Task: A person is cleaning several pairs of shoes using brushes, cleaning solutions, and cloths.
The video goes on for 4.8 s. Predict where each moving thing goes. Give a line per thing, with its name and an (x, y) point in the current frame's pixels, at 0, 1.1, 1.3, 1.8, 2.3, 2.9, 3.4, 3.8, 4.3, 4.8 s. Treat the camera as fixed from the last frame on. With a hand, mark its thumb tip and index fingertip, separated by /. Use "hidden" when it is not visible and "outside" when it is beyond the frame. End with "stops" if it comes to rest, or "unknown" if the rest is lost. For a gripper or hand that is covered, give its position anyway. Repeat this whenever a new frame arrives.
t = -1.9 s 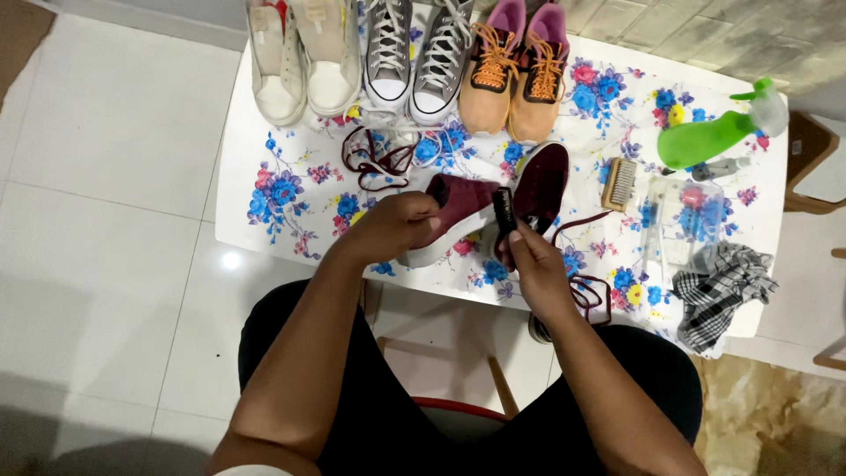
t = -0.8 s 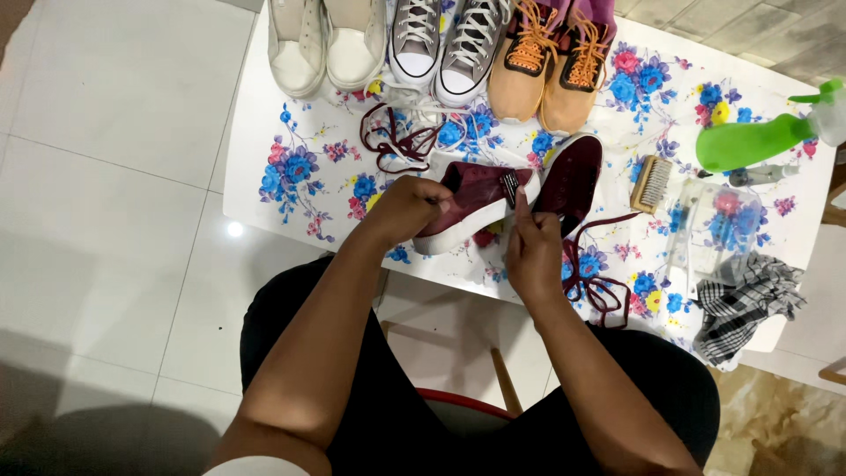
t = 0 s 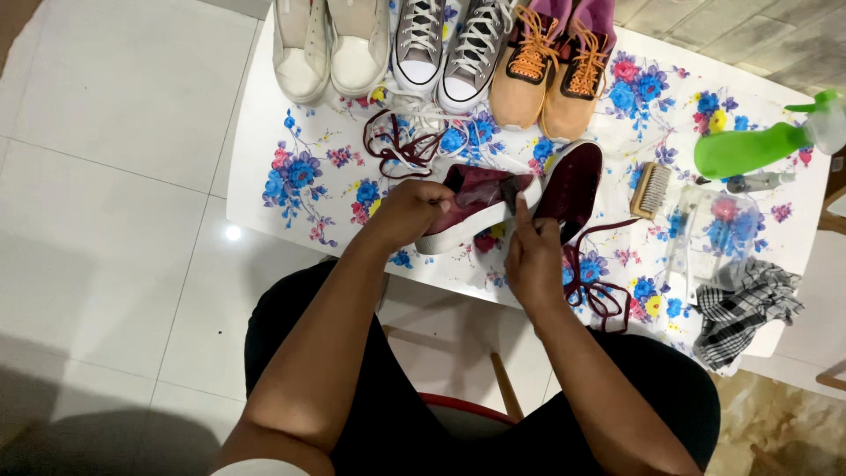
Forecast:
small black scrubbing brush: (513, 202) (486, 212) (473, 225) (466, 239) (502, 220) (483, 224) (479, 219) (484, 213) (519, 203) (492, 211)
left hand: (447, 208)/(460, 203) (449, 168)/(464, 209) (459, 190)/(464, 204) (438, 203)/(449, 212) (435, 202)/(446, 212) (436, 193)/(446, 197) (445, 210)/(455, 209) (457, 220)/(466, 200) (448, 210)/(465, 195) (450, 206)/(465, 196)
right hand: (518, 236)/(520, 200) (500, 246)/(491, 216) (484, 257)/(479, 224) (484, 263)/(468, 236) (512, 248)/(505, 219) (493, 257)/(485, 224) (491, 252)/(481, 220) (497, 248)/(487, 213) (527, 236)/(525, 198) (500, 248)/(496, 210)

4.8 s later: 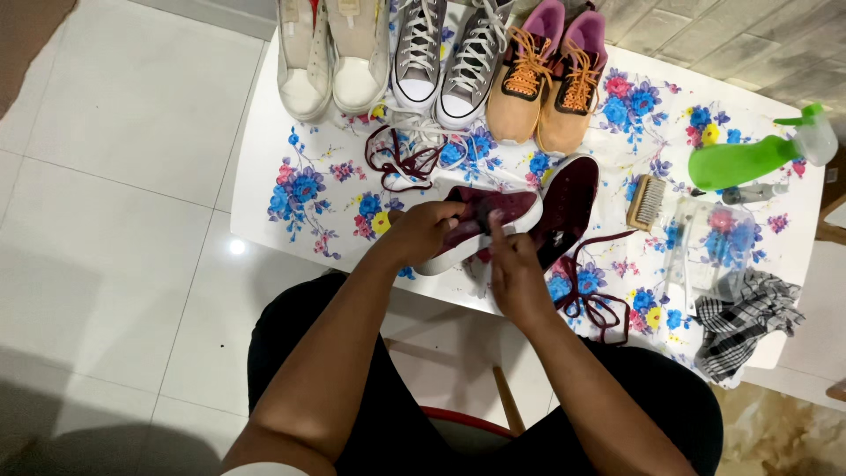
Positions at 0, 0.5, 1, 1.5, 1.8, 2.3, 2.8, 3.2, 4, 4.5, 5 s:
small black scrubbing brush: (490, 222) (496, 219) (519, 214) (516, 215) (513, 215) (529, 215) (495, 221) (483, 226) (478, 227) (494, 223) (531, 214)
left hand: (449, 217)/(464, 207) (442, 216)/(460, 208) (441, 214)/(454, 208) (440, 227)/(448, 231) (441, 223)/(450, 228) (444, 222)/(452, 230) (448, 220)/(459, 229) (450, 224)/(463, 231) (453, 222)/(465, 224) (448, 219)/(462, 224) (446, 221)/(456, 227)
right hand: (499, 258)/(494, 220) (504, 254)/(499, 218) (526, 250)/(524, 212) (527, 245)/(522, 211) (526, 246)/(520, 214) (538, 242)/(534, 217) (498, 253)/(494, 222) (492, 249)/(484, 221) (490, 255)/(479, 226) (502, 252)/(495, 228) (544, 239)/(539, 215)

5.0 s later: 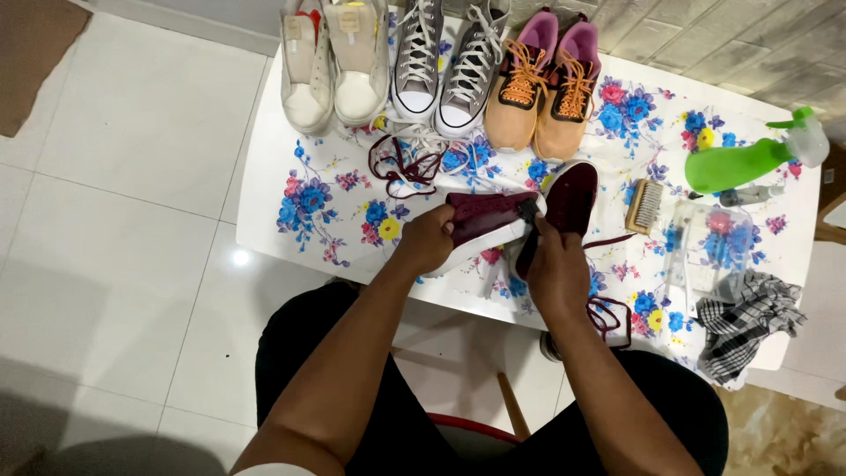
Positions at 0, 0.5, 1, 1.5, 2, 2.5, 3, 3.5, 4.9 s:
small black scrubbing brush: (531, 217) (532, 218) (472, 237) (511, 218) (501, 222) (472, 233) (483, 227) (662, 208) (701, 237)
left hand: (448, 226)/(458, 232) (447, 225)/(456, 230) (452, 226)/(465, 230) (453, 229)/(464, 232) (454, 231)/(466, 232) (456, 231)/(468, 232) (451, 231)/(461, 231) (467, 241)/(459, 253) (437, 187)/(436, 190)
right hand: (545, 241)/(539, 218) (542, 246)/(538, 224) (486, 267)/(473, 240) (518, 250)/(516, 217) (507, 253)/(503, 221) (487, 264)/(474, 234) (496, 258)/(486, 231) (673, 227)/(666, 213) (705, 251)/(706, 238)

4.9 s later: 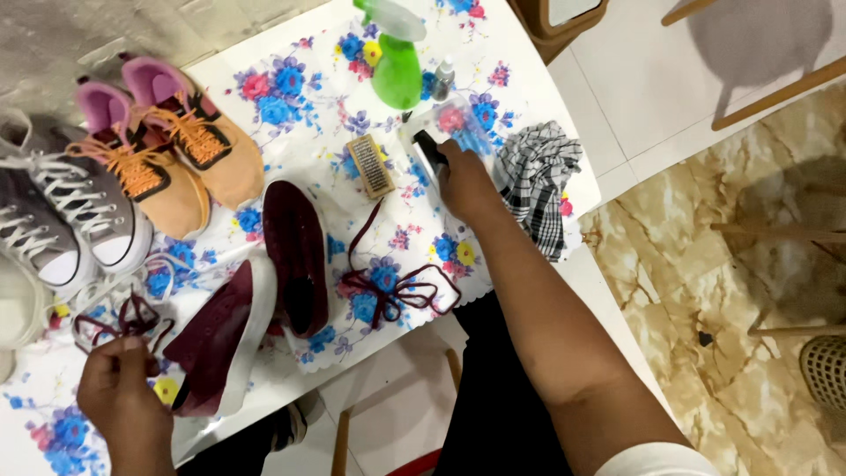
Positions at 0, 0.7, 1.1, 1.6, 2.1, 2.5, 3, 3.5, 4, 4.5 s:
maroon sneaker with white sole: (222, 340) (222, 340) (222, 340) (222, 340) (222, 340) (219, 345) (234, 326) stops
small black scrubbing brush: (432, 155) (449, 137) (472, 122) (477, 131) (469, 155) (409, 163) (215, 350) (222, 335) (250, 298) (251, 297)
left hand: (134, 340)/(138, 344) (132, 340)/(142, 343) (127, 343)/(138, 341) (127, 345)/(134, 344) (143, 348)/(159, 349) (172, 373)/(189, 383) (202, 367)/(213, 341) (197, 367)/(210, 346) stops
right hand: (442, 166)/(439, 149) (458, 153)/(458, 138) (484, 140)/(482, 129) (496, 140)/(481, 151) (489, 164)/(486, 163) (428, 170)/(418, 175) (231, 359)/(206, 336) (252, 348)/(223, 332) (273, 312)/(257, 297) (278, 316)/(256, 296)

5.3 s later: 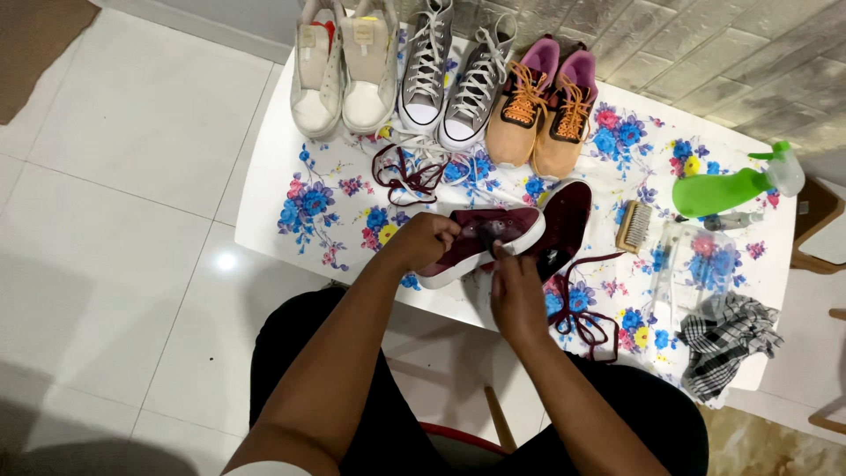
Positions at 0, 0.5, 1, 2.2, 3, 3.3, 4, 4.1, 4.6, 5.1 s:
small black scrubbing brush: (493, 243) (519, 237) (525, 235) (539, 227) (480, 256) (486, 251) (492, 255) (470, 272) (464, 283) (475, 276)
left hand: (445, 245)/(461, 234) (444, 245)/(461, 233) (443, 249)/(462, 240) (435, 273)/(447, 263) (451, 200)/(480, 226) (465, 213)/(486, 222) (477, 217)/(489, 233) (478, 219)/(490, 234) (464, 241)/(484, 237) (463, 239)/(481, 235)
right hand: (498, 270)/(495, 249) (524, 264)/(523, 242) (534, 257)/(529, 237) (548, 251)/(547, 228) (488, 286)/(483, 261) (499, 282)/(488, 258) (523, 267)/(498, 258) (497, 281)/(472, 276) (488, 285)/(467, 291) (498, 278)/(478, 284)

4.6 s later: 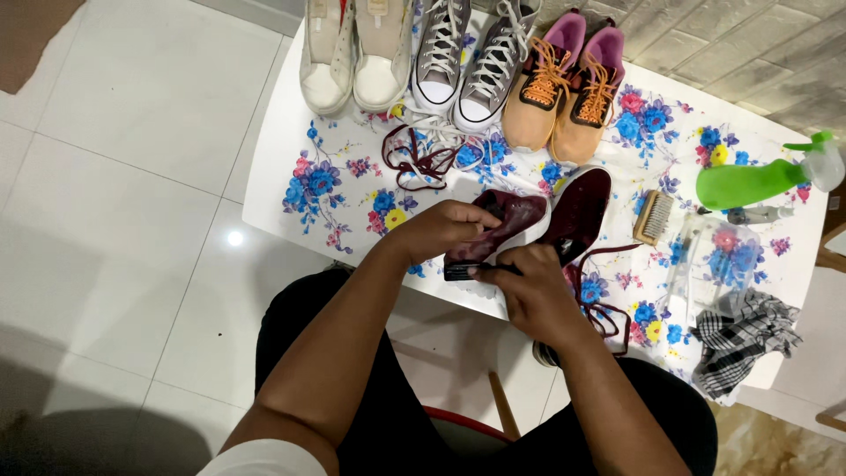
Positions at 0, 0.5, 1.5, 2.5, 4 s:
small black scrubbing brush: (475, 271) (487, 264) (517, 247) (476, 258) (494, 273)
left hand: (476, 227)/(497, 224) (475, 225)/(494, 221) (483, 230)/(505, 227) (479, 191)/(506, 231) (494, 215)/(515, 234)
right hand: (500, 274)/(478, 280) (511, 267)/(490, 273) (546, 252)/(523, 253) (503, 265)/(485, 267) (521, 274)/(498, 278)

